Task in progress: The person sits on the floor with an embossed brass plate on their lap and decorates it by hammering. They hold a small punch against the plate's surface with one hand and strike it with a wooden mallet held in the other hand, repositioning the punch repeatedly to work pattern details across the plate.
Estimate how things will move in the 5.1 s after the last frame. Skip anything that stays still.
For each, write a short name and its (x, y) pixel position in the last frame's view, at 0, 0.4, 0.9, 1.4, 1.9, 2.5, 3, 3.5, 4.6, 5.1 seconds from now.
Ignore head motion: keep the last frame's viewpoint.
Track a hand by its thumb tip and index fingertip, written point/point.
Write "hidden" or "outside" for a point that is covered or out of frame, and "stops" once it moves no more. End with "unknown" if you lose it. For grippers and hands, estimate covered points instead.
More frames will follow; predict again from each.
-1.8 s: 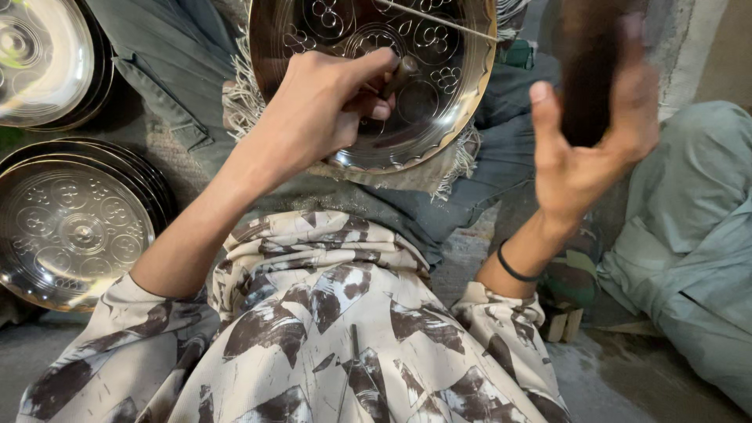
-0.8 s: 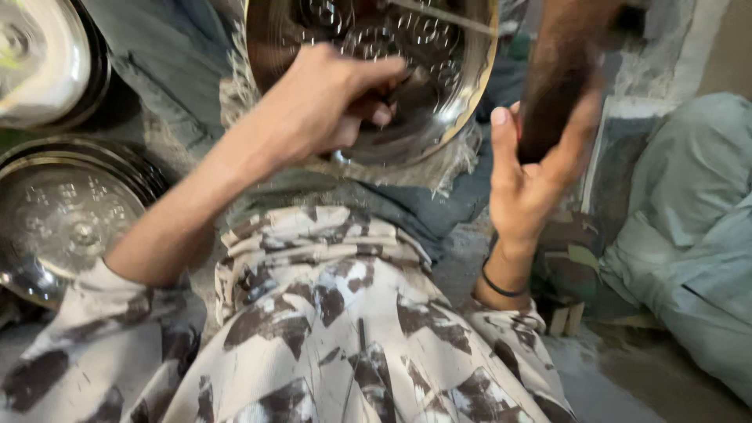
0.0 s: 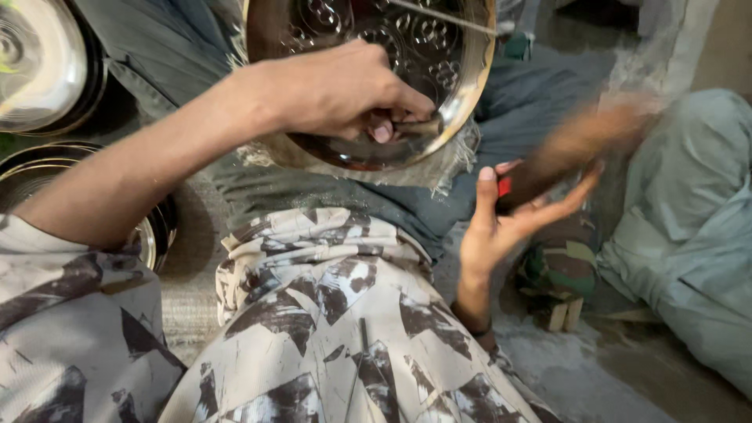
wooden mallet stick: (570, 150) (470, 163) (539, 58) (552, 138) (564, 34) (452, 24) (416, 29) (494, 57) (524, 154) (521, 132)
small metal punch: (414, 127) (407, 134) (315, 58) (356, 66) (340, 60) (345, 63) (370, 72) (403, 80) (414, 140) (419, 118)
left hand: (382, 135)/(405, 118) (368, 135)/(420, 129) (318, 59)/(336, 29) (360, 89)/(356, 51) (352, 84)/(332, 59) (349, 87)/(341, 54) (366, 88)/(375, 64) (364, 107)/(397, 76) (374, 132)/(416, 135) (389, 123)/(404, 105)
right hand: (490, 178)/(565, 166) (448, 177)/(492, 158) (464, 94)/(523, 73) (501, 119)/(529, 120) (519, 49)/(578, 36) (485, 67)/(470, 13) (500, 78)/(476, 10) (494, 106)/(500, 40) (456, 178)/(521, 163) (451, 181)/(509, 162)

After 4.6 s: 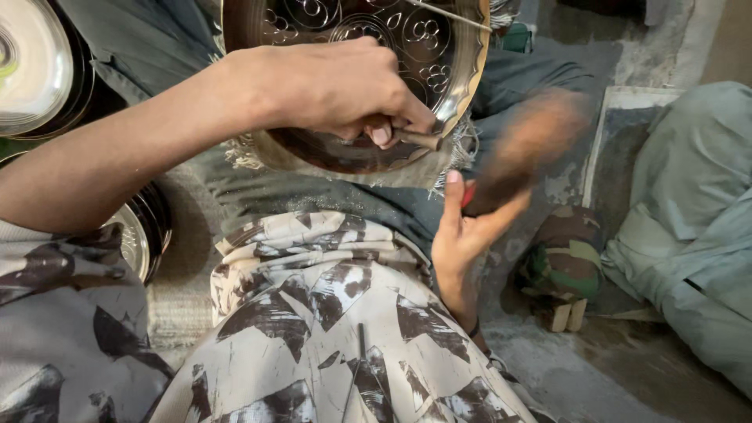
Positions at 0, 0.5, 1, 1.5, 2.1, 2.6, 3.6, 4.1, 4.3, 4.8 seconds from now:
wooden mallet stick: (526, 150) (523, 128) (552, 119) (567, 122) (481, 35) (486, 31) (510, 28) (412, 36) (402, 39) (453, 64)
small metal punch: (415, 139) (419, 116) (427, 127) (429, 116) (402, 72) (387, 67) (352, 79) (353, 83) (361, 82) (389, 87)
left hand: (373, 131)/(416, 133) (389, 121)/(404, 103) (399, 127)/(440, 120) (398, 113)/(428, 103) (361, 100)/(389, 68) (360, 96)/(376, 66) (348, 103)/(349, 63) (351, 106)/(354, 73) (353, 110)/(362, 65) (358, 117)/(393, 76)
right hand: (457, 176)/(523, 160) (452, 179)/(511, 159) (479, 172)/(545, 153) (474, 160)/(527, 125) (489, 83)/(520, 19) (484, 84)/(481, 5) (484, 66)/outside (484, 68)/outside (493, 76)/outside (504, 122)/(505, 52)

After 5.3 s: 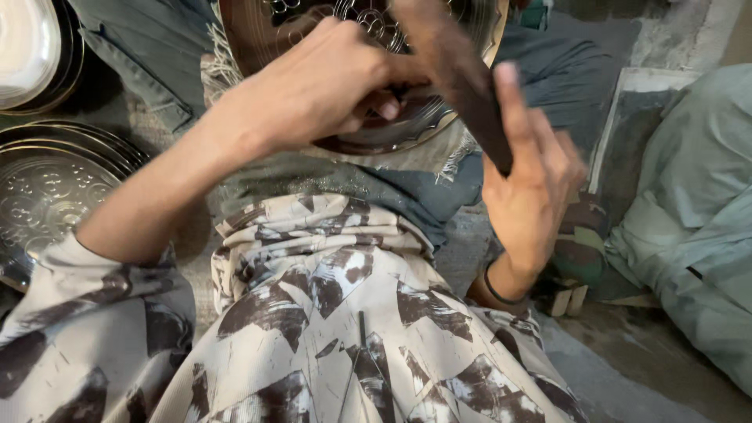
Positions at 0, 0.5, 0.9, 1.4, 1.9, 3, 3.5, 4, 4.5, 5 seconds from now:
wooden mallet stick: (458, 76) (501, 125) (529, 153) (591, 70) (473, 36) (502, 8) outside (378, 27) (640, 57) (549, 82)
small metal punch: (411, 90) (427, 121) (421, 135) (378, 60) (375, 55) (356, 54) (360, 60) (311, 56) (436, 65) (439, 107)
left hand: (388, 104)/(427, 77) (395, 126)/(435, 110) (382, 137)/(431, 127) (358, 84)/(381, 44) (344, 91)/(369, 54) (357, 81)/(349, 40) (361, 81)/(358, 50) (355, 67)/(334, 41) (390, 76)/(435, 65) (410, 109)/(424, 96)
right hand: (494, 131)/(595, 71) (454, 167)/(516, 137) (449, 168)/(495, 140) (494, 131)/(584, 102) (475, 68)/outside (491, 41)/outside (537, 8)/outside (464, 74)/outside (511, 135)/(606, 108) (497, 133)/(588, 124)

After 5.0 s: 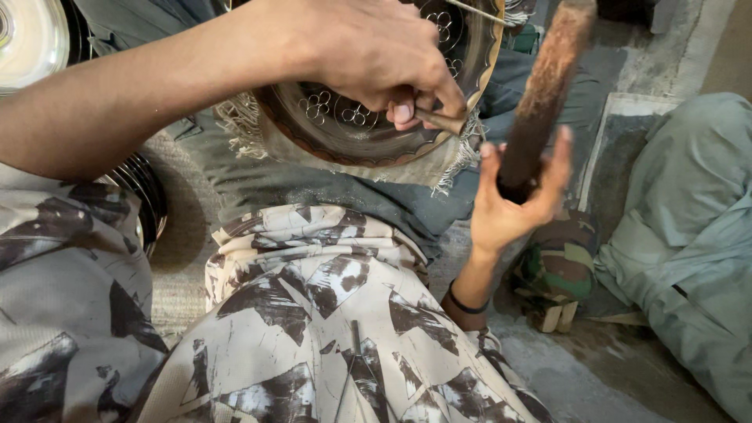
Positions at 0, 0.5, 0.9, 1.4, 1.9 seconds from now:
wooden mallet stick: (544, 100) (475, 109) (467, 68) (502, 25) (517, 10)
small metal punch: (437, 120) (431, 109) (426, 92) (406, 58) (391, 41)
left hand: (409, 120)/(422, 109) (405, 111)/(419, 100) (396, 96)/(437, 81) (358, 86)/(402, 46) (355, 86)/(379, 43)
right hand: (493, 148)/(581, 141) (458, 161)/(521, 140) (481, 128)/(543, 84) (494, 75)/outside (477, 46)/(478, 2)

